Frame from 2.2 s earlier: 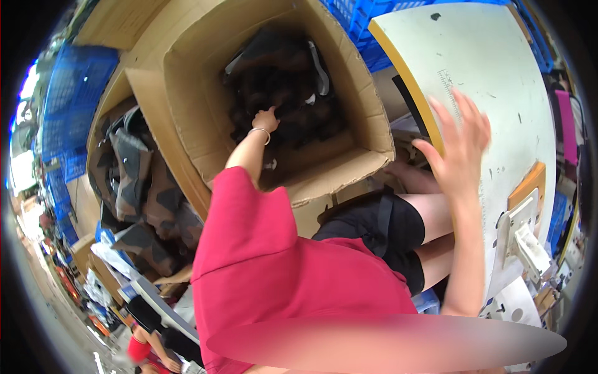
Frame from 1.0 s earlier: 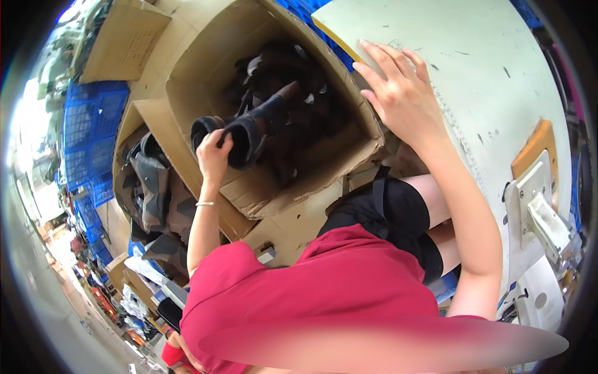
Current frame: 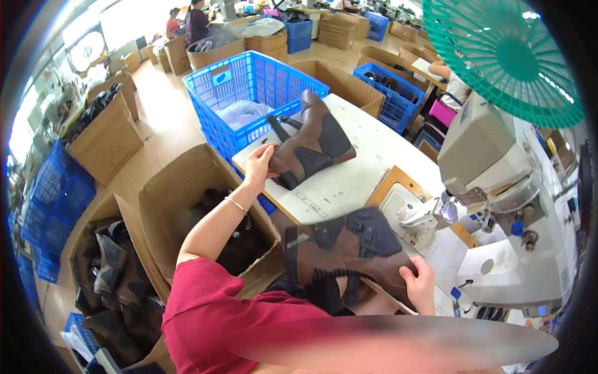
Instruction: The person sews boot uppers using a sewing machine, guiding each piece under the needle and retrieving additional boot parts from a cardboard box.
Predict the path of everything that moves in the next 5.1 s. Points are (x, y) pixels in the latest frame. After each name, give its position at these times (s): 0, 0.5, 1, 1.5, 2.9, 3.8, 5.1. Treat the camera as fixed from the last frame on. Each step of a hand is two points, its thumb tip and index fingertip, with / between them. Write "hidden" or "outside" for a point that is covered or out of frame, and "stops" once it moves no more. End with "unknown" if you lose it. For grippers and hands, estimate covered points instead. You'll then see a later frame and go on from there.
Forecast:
brown and black boot upper: (346, 251) (348, 260) (376, 241) (387, 242) (376, 252) (381, 256) (401, 242)
left hand: (273, 146)/(276, 143) (399, 244)/(383, 260) (410, 221)/(397, 210) (424, 196)/(419, 191) (431, 204)/(428, 196) (431, 203)/(434, 197) (430, 207)/(429, 204)
right hand: (400, 269)/(408, 265) (400, 281)/(409, 274) (439, 249)/(442, 251) (451, 232)/(457, 224) (440, 233)/(444, 226) (446, 234)/(457, 218) (394, 289)/(419, 269)

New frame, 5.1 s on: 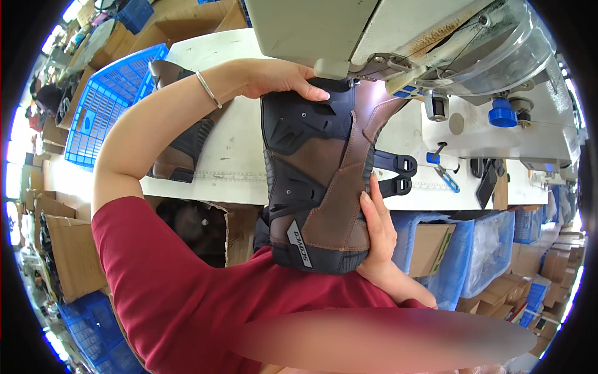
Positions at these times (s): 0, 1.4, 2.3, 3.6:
brown and black boot upper: (320, 168) (321, 155) (356, 156) (363, 147)
left hand: (330, 101)/(334, 90) (321, 88)/(330, 65) (326, 87)/(330, 84) (330, 75)/(333, 73)
right hand: (346, 224)/(360, 193) (344, 215)/(364, 169) (402, 186)/(409, 148) (407, 159)/(413, 129)

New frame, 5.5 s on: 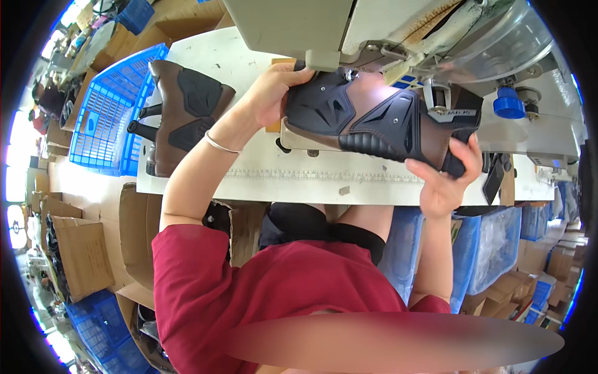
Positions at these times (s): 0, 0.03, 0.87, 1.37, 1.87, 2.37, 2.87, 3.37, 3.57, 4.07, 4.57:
left hand: (312, 68)/(325, 70) (310, 72)/(324, 73) (316, 64)/(326, 68) (317, 64)/(326, 67) (321, 66)/(329, 67) (328, 70)/(334, 71) (327, 72)/(330, 67) (327, 71)/(330, 65) (329, 75)/(332, 70) (326, 71)/(329, 68) (327, 78)/(328, 70)
right hand: (407, 169)/(405, 163) (412, 168)/(410, 162) (410, 368)/(404, 361) (411, 356)/(407, 355) unknown

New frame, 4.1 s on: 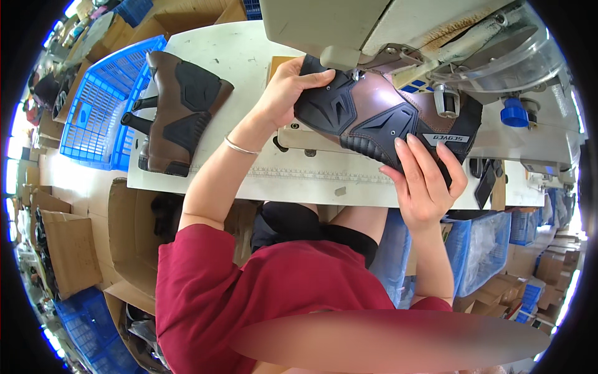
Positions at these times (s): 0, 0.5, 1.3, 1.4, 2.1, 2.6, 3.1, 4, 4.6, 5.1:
brown and black boot upper: (383, 114) (379, 112) (380, 113) (381, 111) (375, 106) (346, 104) (342, 110) (326, 103) (318, 104) (315, 99)
left hand: (331, 71)/(334, 68) (332, 77)/(332, 70) (331, 80)/(329, 70) (331, 83)/(328, 70) (332, 87)/(328, 78) (278, 84)/(266, 93) (320, 94)/(322, 74) (301, 102)/(321, 86) (307, 123)/(328, 108) (306, 115)/(327, 101)
right hand: (391, 165)/(404, 144) (404, 158)/(416, 134) (410, 154)/(420, 129) (413, 150)/(423, 124) (425, 131)/(434, 105) (403, 78)/(403, 63) (377, 130)/(368, 129) (375, 119)/(367, 128) (393, 119)/(383, 123) (392, 118)/(384, 126)

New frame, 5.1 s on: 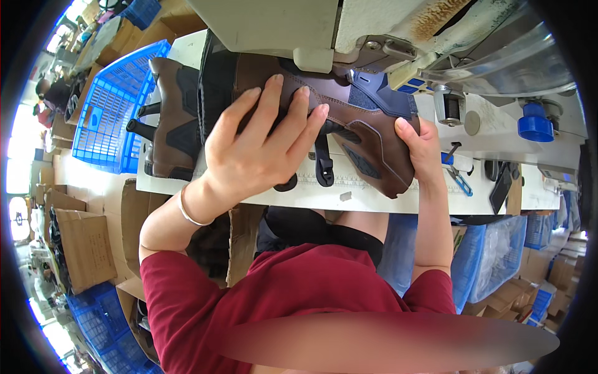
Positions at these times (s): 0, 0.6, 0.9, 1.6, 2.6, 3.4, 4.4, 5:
brown and black boot upper: (310, 103) (326, 99) (334, 102) (337, 96) (344, 95) (347, 95) (345, 86) (337, 84)
left hand: (296, 122)/(319, 105) (284, 102)/(307, 87) (276, 78)/(294, 69) (316, 173)/(347, 156) (316, 154)/(354, 134) (308, 137)/(343, 120) (301, 98)/(332, 91) (303, 95)/(335, 86)
right hand: (398, 120)/(390, 128) (387, 126)/(376, 132) (354, 141)/(348, 161) (402, 118)/(385, 93) (399, 103)/(402, 87) (399, 105)/(405, 91) (398, 100)/(408, 88) (383, 145)/(389, 121)

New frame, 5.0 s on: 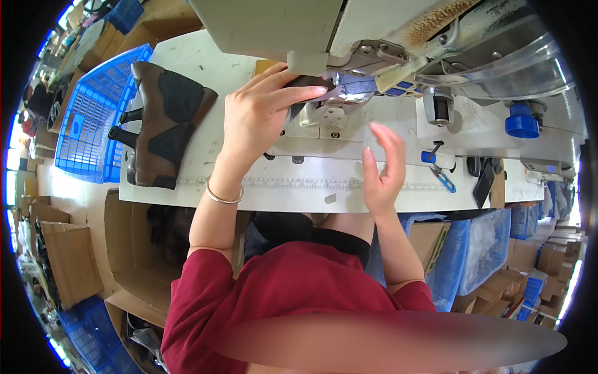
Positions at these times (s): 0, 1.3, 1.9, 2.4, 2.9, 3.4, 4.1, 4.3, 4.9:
brown and black boot upper: (322, 87) (254, 128) (259, 127) (264, 120) (276, 102) (286, 99) (294, 92) (270, 98) (247, 198)
left hand: (288, 98)/(320, 90) (229, 158)/(254, 134) (235, 161)/(256, 133) (222, 149)/(255, 115) (220, 123)/(259, 76) (227, 90)/(234, 50) (230, 89)/(235, 51) (220, 117)/(237, 74) (110, 118)/(113, 87)
right hand: (367, 146)/(373, 123) (321, 146)/(305, 142) (322, 185)/(316, 187) (337, 173)/(323, 173) (330, 143)/(313, 142) (334, 109)/(316, 113) (320, 162)/(327, 142) (312, 171)/(329, 140) (282, 204)/(295, 194)

